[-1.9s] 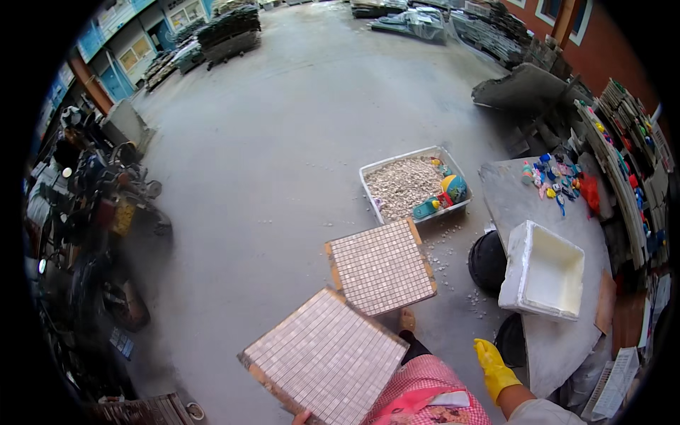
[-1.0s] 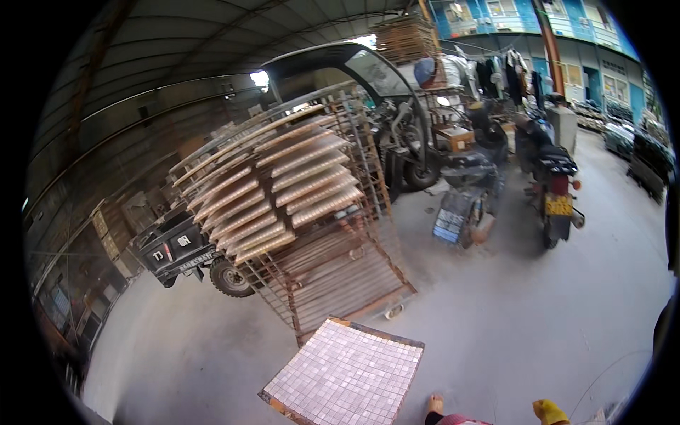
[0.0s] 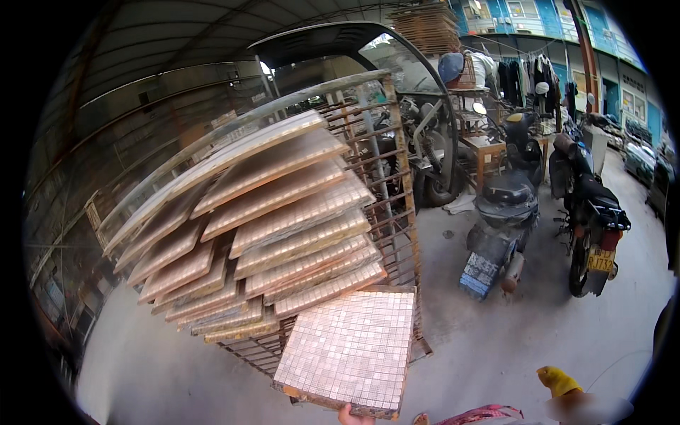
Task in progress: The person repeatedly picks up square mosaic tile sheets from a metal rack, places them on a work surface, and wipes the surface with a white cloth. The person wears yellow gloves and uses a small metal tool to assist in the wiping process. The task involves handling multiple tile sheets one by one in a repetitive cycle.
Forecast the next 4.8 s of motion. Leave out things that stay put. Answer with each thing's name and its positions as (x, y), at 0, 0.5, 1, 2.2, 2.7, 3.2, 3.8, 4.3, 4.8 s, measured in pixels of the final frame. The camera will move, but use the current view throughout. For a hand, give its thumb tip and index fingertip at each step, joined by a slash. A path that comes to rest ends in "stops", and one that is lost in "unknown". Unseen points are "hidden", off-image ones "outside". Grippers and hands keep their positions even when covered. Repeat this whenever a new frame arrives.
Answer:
mosaic tile sheet on wooden board: (348, 348) (346, 318) (340, 308) hidden hidden hidden hidden hidden hidden
left hand: (350, 401)/(350, 400) (358, 368)/(355, 359) (349, 322)/(347, 314) (354, 311)/(364, 307) (531, 420)/outside unknown
right hand: (539, 374)/(537, 374) (548, 337)/(545, 339) (548, 335)/(545, 338) outside unknown

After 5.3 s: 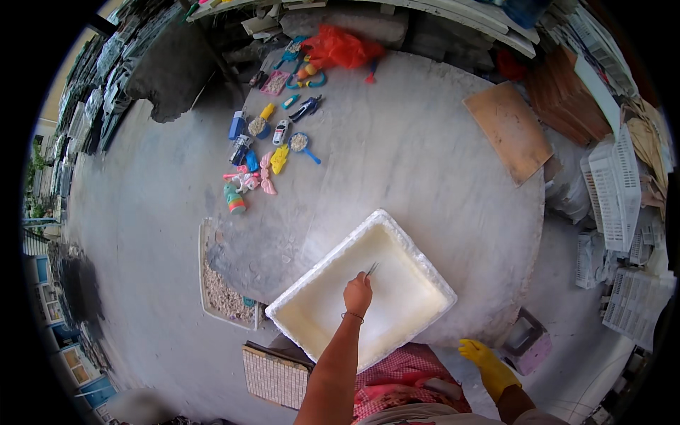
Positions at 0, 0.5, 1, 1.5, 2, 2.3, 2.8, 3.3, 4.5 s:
white mesh sheet: hidden (380, 277) (369, 280) (360, 293) (285, 386) (218, 416) (220, 408) (267, 388) (281, 381)
small metal tweezers: (369, 272) (369, 285) (357, 303) (337, 382) (331, 423) outside (339, 423) hidden outside
left hand: (368, 277)/(365, 279) (365, 292)/(363, 293) (355, 311)/(354, 310) (339, 388)/(341, 388) outside/(340, 424) outside outside/(348, 422) (355, 422)/(360, 421) outside
right hand: (468, 343)/(462, 340) (462, 342)/(453, 347) (372, 302)/(378, 282) (355, 308)/(357, 300) (274, 422)/(282, 415) outside outside/(191, 421) (249, 387)/(251, 383) (270, 376)/(273, 372)

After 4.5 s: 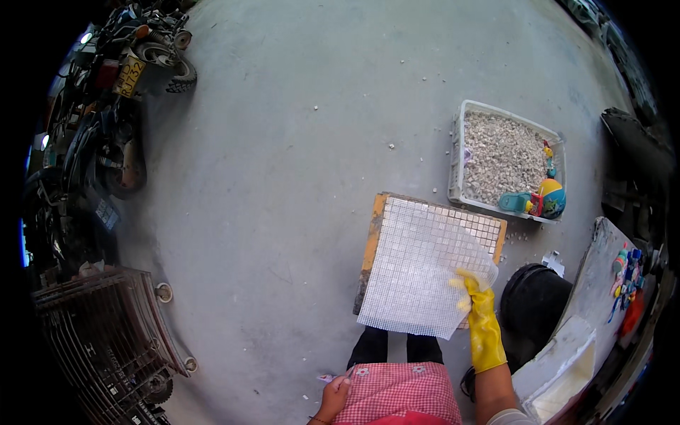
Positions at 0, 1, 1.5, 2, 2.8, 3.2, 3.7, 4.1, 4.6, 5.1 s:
small metal tweezers: (347, 374) (351, 370) (353, 363) (360, 316) (364, 297) (360, 296) (357, 299) (361, 299) (328, 302) (299, 322)
left hand: (348, 380)/(351, 388) (351, 376)/(356, 376) (351, 370)/(355, 378) (361, 319)/(358, 322) (361, 302)/(357, 305) (356, 302)/(352, 306) (354, 303)/(350, 306) (358, 304)/(354, 307) (328, 298)/(334, 305) (296, 323)/(302, 327)
right hand: (470, 279)/(462, 273) (471, 273)/(461, 269) (469, 274)/(460, 269) (466, 279)/(461, 269) (492, 295)/(490, 285) (401, 271)/(415, 240) (502, 242)/(520, 229) (375, 223)/(390, 198) (383, 286)/(375, 264) (371, 307)/(364, 285)

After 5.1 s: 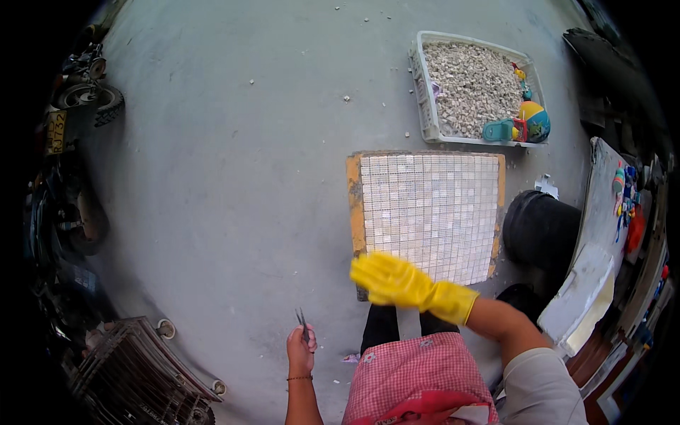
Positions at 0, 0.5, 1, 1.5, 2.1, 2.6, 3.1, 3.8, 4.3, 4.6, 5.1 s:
small metal tweezers: (303, 324) (307, 327) (314, 318) (329, 322) (344, 327) (350, 329) (357, 336) (360, 337) (356, 339) (363, 355) (377, 359)
left hand: (300, 326)/(308, 328) (304, 327)/(313, 330) (312, 317)/(320, 321) (326, 319)/(334, 324) (342, 325)/(349, 329) (348, 325)/(356, 329) (354, 331)/(361, 334) (359, 337)/(366, 341) (354, 340)/(362, 345) (360, 352)/(369, 354) (373, 355)/(381, 357)
right hand: (376, 289)/(361, 269) (419, 221)/(424, 193) (416, 225)/(420, 195) (437, 229)/(435, 201) (425, 311)/(417, 289) (457, 219)/(468, 189) (448, 228)/(458, 197) (408, 250)/(411, 216) (483, 156)/(496, 128) (418, 176)/(434, 147) (403, 210)/(391, 182)

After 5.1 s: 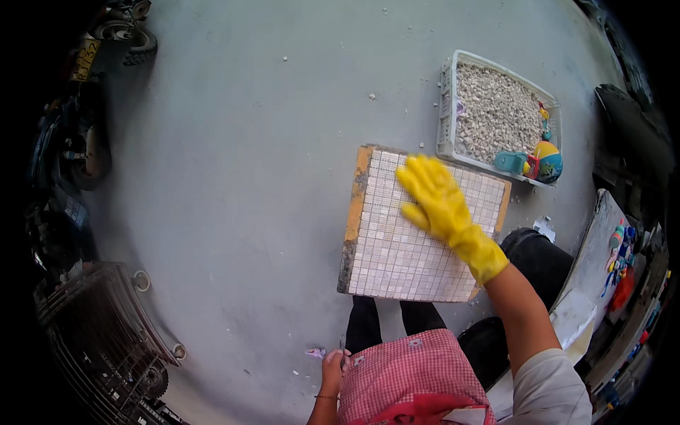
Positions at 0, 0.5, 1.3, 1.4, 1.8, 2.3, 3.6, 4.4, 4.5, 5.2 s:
small metal tweezers: (343, 355) (330, 343) (298, 337) (299, 338) (302, 308) (324, 286) (324, 284) (322, 283) (325, 285) (317, 289)
left hand: (340, 350)/(348, 354) (327, 340)/(335, 344) (296, 333)/(303, 338) (298, 332)/(305, 337) (312, 304)/(320, 303) (332, 277)/(336, 271) (331, 277)/(334, 270) (333, 276)/(334, 271) (334, 276)/(335, 271) (322, 279)/(327, 270)
right hand: (408, 210)/(403, 179) (375, 306)/(359, 287) (392, 271)/(402, 247) (438, 277)/(451, 257) (387, 240)/(384, 211) (387, 269)/(394, 238) (400, 256)/(407, 224) (424, 243)/(432, 213) (398, 236)/(405, 204) (433, 255)/(444, 230)

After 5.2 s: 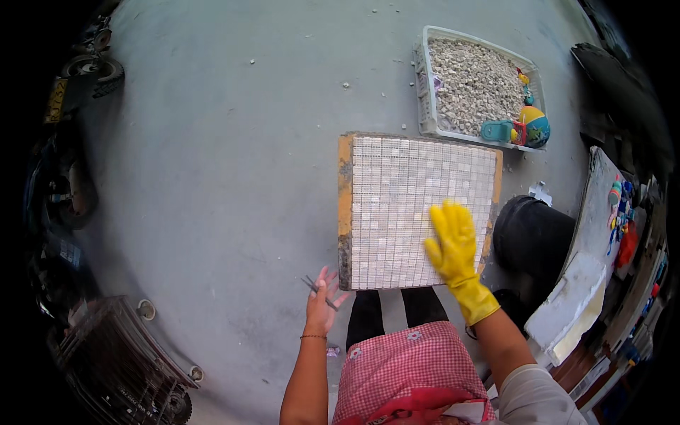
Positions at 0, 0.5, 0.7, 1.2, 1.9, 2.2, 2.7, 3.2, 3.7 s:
mosaic tile sheet on wooden board: (419, 212) (419, 212) (419, 212) (419, 212) (419, 212) (419, 212) (422, 214) (420, 216) (432, 227)
white mesh sheet: (421, 212) (421, 212) (421, 212) (421, 212) (421, 212) (421, 212) (424, 214) (423, 216) (436, 227)
small metal tweezers: (318, 291) (285, 325) (278, 309) (290, 322) (313, 255) (331, 236) (334, 253) (319, 257) (344, 276)
left hand: (322, 280)/(325, 270) (292, 316)/(294, 309) (287, 300)/(294, 296) (298, 316)/(305, 311) (319, 248)/(321, 248) (332, 240)/(329, 234) (335, 250)/(333, 247) (328, 249)/(331, 260) (371, 285)/(371, 269)
right hand: (430, 237)/(438, 210) (334, 253)/(338, 224) (382, 259)/(394, 232) (481, 192)/(494, 170) (398, 314)/(384, 301) (452, 284)/(446, 264) (471, 281)/(461, 264) (484, 273)/(468, 263) (532, 259)/(512, 248)

